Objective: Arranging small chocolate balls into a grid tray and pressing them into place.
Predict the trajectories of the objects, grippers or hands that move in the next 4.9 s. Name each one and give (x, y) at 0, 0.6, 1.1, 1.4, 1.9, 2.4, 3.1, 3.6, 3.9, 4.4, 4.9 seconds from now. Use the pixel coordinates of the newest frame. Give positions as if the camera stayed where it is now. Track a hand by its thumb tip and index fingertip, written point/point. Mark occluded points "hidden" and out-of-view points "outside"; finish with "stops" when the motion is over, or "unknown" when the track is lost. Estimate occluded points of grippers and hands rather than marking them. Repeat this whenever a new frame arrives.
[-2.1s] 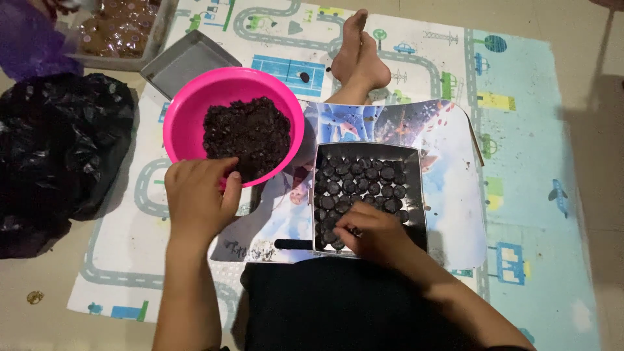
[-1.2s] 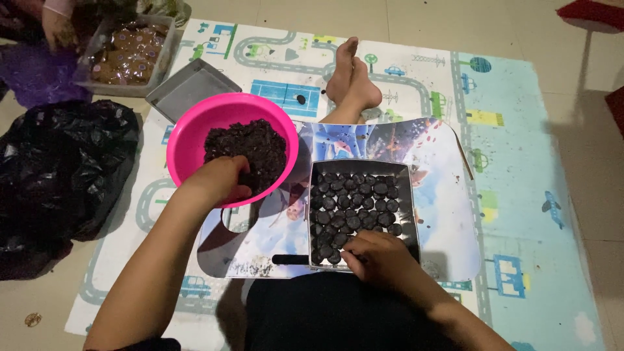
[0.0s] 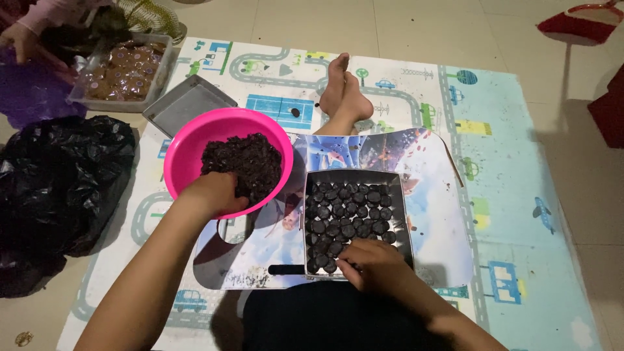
left hand: (238, 202)/(230, 196) (239, 198)/(240, 188) (236, 207)/(232, 206) (242, 202)/(244, 206) (241, 198)/(247, 190) (242, 205)/(249, 199) (237, 206)/(238, 215) (247, 203)/(242, 216) (255, 191)/(235, 210) (252, 137)/(243, 164) (344, 175)/(326, 178)
right hand: (344, 264)/(345, 265) (343, 262)/(345, 264) (343, 264)/(345, 265) (344, 263)/(345, 265) (343, 263)/(344, 264) (344, 264)/(346, 265) (343, 264)/(345, 265) (342, 264)/(345, 265) (343, 265)/(344, 266) (311, 248)/(308, 197) (324, 140)/(289, 152)

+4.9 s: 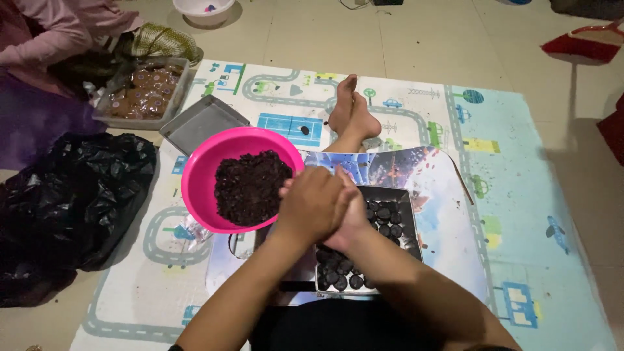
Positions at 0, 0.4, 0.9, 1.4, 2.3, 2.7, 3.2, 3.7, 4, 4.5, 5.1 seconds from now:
left hand: (353, 188)/(336, 191) (412, 247)/(396, 243) (326, 214)/(312, 206) (269, 195)/(238, 172) (206, 227)/(192, 211) (213, 231)/(206, 211) (215, 231)/(214, 212) (216, 231)/(215, 211) (213, 232)/(213, 210) (214, 234)/(217, 210) (210, 235)/(212, 214)
right hand: (334, 155)/(300, 167) (383, 199)/(363, 213) (391, 218)/(383, 216) (443, 215)/(411, 238) (513, 205)/(482, 237) (461, 206)/(470, 198) (459, 216)/(466, 204) (501, 212)/(476, 235) (465, 211)/(471, 211) (463, 213)/(464, 205) (488, 214)/(482, 238)

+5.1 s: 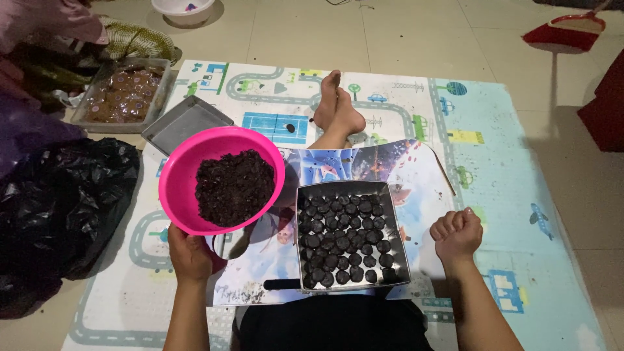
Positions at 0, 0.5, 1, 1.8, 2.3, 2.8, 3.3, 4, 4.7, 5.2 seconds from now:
right hand: (469, 207)/(464, 231) (446, 203)/(449, 205) (450, 209)/(455, 208) (447, 203)/(446, 201) (441, 206)/(442, 200) (447, 204)/(447, 227) (440, 214)/(444, 205) (445, 206)/(447, 198) (455, 205)/(445, 207) (438, 211)/(432, 205)

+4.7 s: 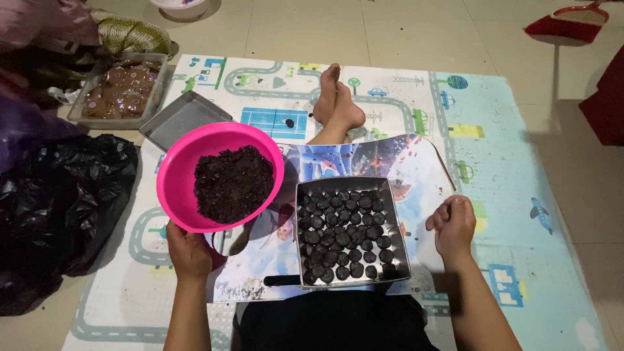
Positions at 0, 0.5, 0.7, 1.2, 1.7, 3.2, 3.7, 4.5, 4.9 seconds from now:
small dark chocolate dough ball: (449, 210) (437, 211) (442, 202) (440, 202) (339, 268) (333, 268) hidden hidden hidden
left hand: (192, 231)/(193, 210) (191, 231)/(190, 210) (190, 229)/(186, 210) (187, 240)/(140, 214) (339, 278)/(350, 258) (332, 276)/(333, 260) (310, 265)/(316, 258) (316, 274)/(314, 253) (332, 279)/(325, 253)
right hand: (457, 199)/(447, 201) (440, 205)/(434, 199) (436, 200)/(437, 188) (437, 204)/(438, 189) (350, 283)/(343, 266) (348, 284)/(345, 270) (330, 239)/(328, 225) (319, 276)/(307, 258) (333, 286)/(319, 260)

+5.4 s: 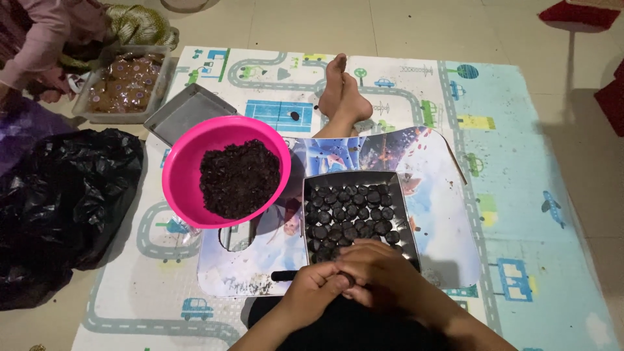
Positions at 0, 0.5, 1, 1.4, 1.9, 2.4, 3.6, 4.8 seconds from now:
left hand: (345, 281)/(357, 281) (349, 284)/(357, 284) (348, 287)/(355, 287) (346, 285)/(357, 283) (346, 293)/(355, 289) (345, 288)/(357, 290) (342, 276)/(359, 259) (335, 277)/(341, 278)
right hand: (347, 290)/(340, 267) (343, 292)/(345, 271) (346, 303)/(332, 269) (345, 302)/(336, 270) (352, 299)/(338, 277) (346, 293)/(335, 269) (369, 268)/(354, 249) (340, 294)/(340, 271)

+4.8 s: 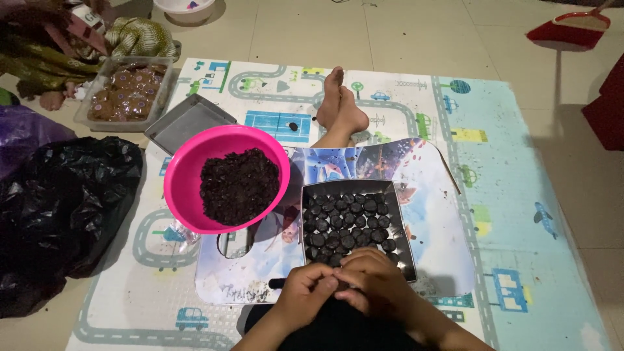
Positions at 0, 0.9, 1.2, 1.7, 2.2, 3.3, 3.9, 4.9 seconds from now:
left hand: (332, 282)/(338, 284) (338, 285)/(340, 283) (335, 279)/(345, 263) (336, 280)/(340, 268) (337, 285)/(340, 263) (335, 285)/(342, 274) stops
right hand: (337, 298)/(338, 276) (344, 293)/(344, 268) (350, 280)/(353, 261) (350, 285)/(349, 272) (350, 287)/(357, 275) (348, 283)/(348, 282) (342, 288)/(349, 285) (346, 290)/(349, 279)

